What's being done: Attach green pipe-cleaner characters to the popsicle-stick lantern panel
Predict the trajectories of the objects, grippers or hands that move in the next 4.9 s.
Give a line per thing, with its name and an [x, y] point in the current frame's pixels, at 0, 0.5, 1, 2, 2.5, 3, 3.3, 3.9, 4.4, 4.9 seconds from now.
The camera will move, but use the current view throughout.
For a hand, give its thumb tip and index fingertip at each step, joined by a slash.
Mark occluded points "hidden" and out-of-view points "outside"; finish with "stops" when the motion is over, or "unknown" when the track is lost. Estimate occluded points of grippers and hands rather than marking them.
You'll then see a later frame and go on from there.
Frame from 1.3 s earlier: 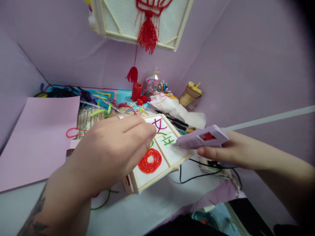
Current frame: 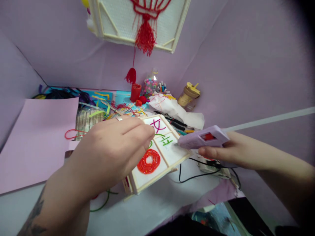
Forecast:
lavender hot glue gun: [204, 138] [222, 116] [183, 148] hidden hidden [198, 142] stops
green yarn strand: [160, 135] [159, 130] [138, 103] [167, 134] [172, 142] [174, 138] [193, 139] [182, 139] [179, 136] [176, 141]
left hand: [148, 140]/[147, 144] [145, 133]/[151, 130] [127, 110]/[134, 108] [160, 137]/[164, 148] [164, 144]/[167, 146] [166, 137]/[168, 142] [188, 136]/[191, 143] [177, 139]/[177, 141] [175, 133]/[178, 135] [175, 140]/[167, 146]
right hand: [197, 152]/[184, 144] [211, 125]/[214, 132] [189, 156]/[186, 145] [176, 133]/[175, 139] [180, 138]/[178, 143] [200, 140]/[198, 137] [193, 145]/[192, 139] [188, 137]/[186, 139] [185, 133]/[181, 138] [189, 133]/[183, 133]

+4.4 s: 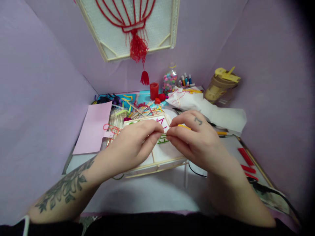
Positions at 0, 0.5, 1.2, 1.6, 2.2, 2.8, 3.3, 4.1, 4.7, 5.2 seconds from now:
green yarn strand: [164, 137] [165, 141] [166, 142] [166, 142] [166, 142] [165, 143] [154, 145] [141, 146] [146, 145] [142, 146]
left hand: [158, 134]/[162, 136] [160, 140]/[158, 144] [159, 142]/[154, 147] [159, 143]/[153, 147] [157, 142]/[152, 148] [159, 143]/[158, 141] [144, 138]/[144, 140] [129, 142]/[134, 138] [135, 144]/[140, 141] [121, 131]/[124, 130]
right hand: [171, 135]/[168, 139] [175, 135]/[169, 134] [188, 161]/[173, 145] [186, 165]/[172, 145] [187, 164]/[172, 144] [186, 164]/[169, 144] [201, 163]/[179, 143] [185, 195]/[168, 156] [187, 183]/[171, 155] [181, 145]/[190, 152]

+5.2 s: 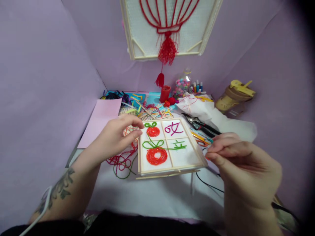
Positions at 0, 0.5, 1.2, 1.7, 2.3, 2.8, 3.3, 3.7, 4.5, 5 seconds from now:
green yarn strand: [160, 147] [160, 147] [160, 148] [165, 148] [173, 156] [179, 159] [189, 159] [193, 158] stops
left hand: [140, 130]/[142, 129] [150, 132]/[153, 127] [151, 132]/[152, 126] [154, 132]/[154, 129] [167, 138]/[170, 137] [187, 147]/[185, 137] [172, 177]/[177, 149] [172, 182]/[175, 149] [173, 159]/[176, 152] [177, 165]/[175, 152]
right hand: [206, 152]/[219, 160] [207, 157]/[216, 159] [179, 148]/[175, 147] unknown

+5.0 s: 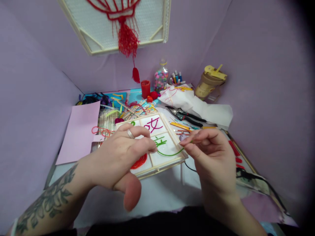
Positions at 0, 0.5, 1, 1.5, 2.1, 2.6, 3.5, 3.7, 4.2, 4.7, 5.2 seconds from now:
green yarn strand: [169, 155] [170, 153] [171, 153] [171, 148] [169, 144] [170, 141] [173, 140] [173, 140] [169, 146] [163, 150] [161, 150]
left hand: [152, 167]/[153, 151] [154, 201]/[154, 150] [154, 191]/[156, 151] [155, 208]/[159, 152] [152, 215]/[161, 153] [162, 206]/[165, 153] [163, 213]/[165, 150] [164, 210]/[165, 150] [158, 141]/[161, 134] [165, 140]/[164, 141] [165, 141]/[166, 144]
right hand: [184, 143]/[196, 141] [186, 142]/[198, 139] [185, 141]/[197, 139] [180, 132]/[192, 129] [174, 126]/[185, 124] [173, 126]/[183, 125] [176, 129]/[187, 126] [177, 129]/[188, 126] [174, 134]/[183, 123] [165, 140]/[163, 110] [162, 144]/[164, 103]

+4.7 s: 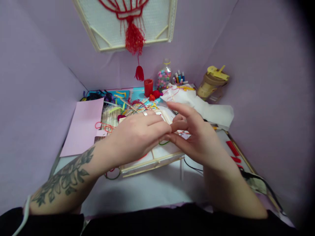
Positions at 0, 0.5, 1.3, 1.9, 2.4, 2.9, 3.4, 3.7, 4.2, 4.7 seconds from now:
left hand: [166, 134]/[165, 135] [166, 134]/[167, 137] [158, 130]/[155, 136] [157, 132]/[153, 138] [154, 132]/[152, 136] [154, 132]/[152, 135] [154, 133]/[152, 137] [153, 133]/[152, 138] [152, 135]/[151, 140] [152, 136]/[150, 141]
right hand: [166, 135]/[165, 105] [163, 137]/[167, 98] [188, 151]/[175, 140] [190, 152]/[171, 142] [183, 146]/[171, 143] [183, 150]/[166, 143] [184, 150]/[167, 144] [198, 148]/[172, 140] [191, 147]/[169, 141] [192, 148]/[168, 142]

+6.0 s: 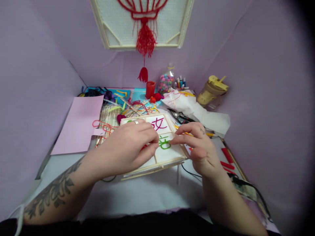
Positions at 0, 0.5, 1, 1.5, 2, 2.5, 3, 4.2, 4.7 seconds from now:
orange-handled scissors: hidden hidden hidden hidden [184, 136] [184, 136] [184, 136] [214, 145] [213, 138]
left hand: [156, 143]/[154, 148] [156, 142]/[153, 148] [162, 147]/[160, 150] [158, 143]/[162, 149] [156, 139]/[156, 144] [158, 138]/[156, 143] [156, 136]/[154, 142] [159, 138]/[159, 143] [158, 139]/[159, 144]
right hand: [198, 155]/[169, 145] [199, 157]/[168, 144] [201, 158]/[167, 141] [177, 143]/[166, 140] [201, 142]/[208, 148] [192, 140]/[188, 140] [182, 136]/[183, 132] [200, 143]/[195, 146] [212, 126]/[193, 132]

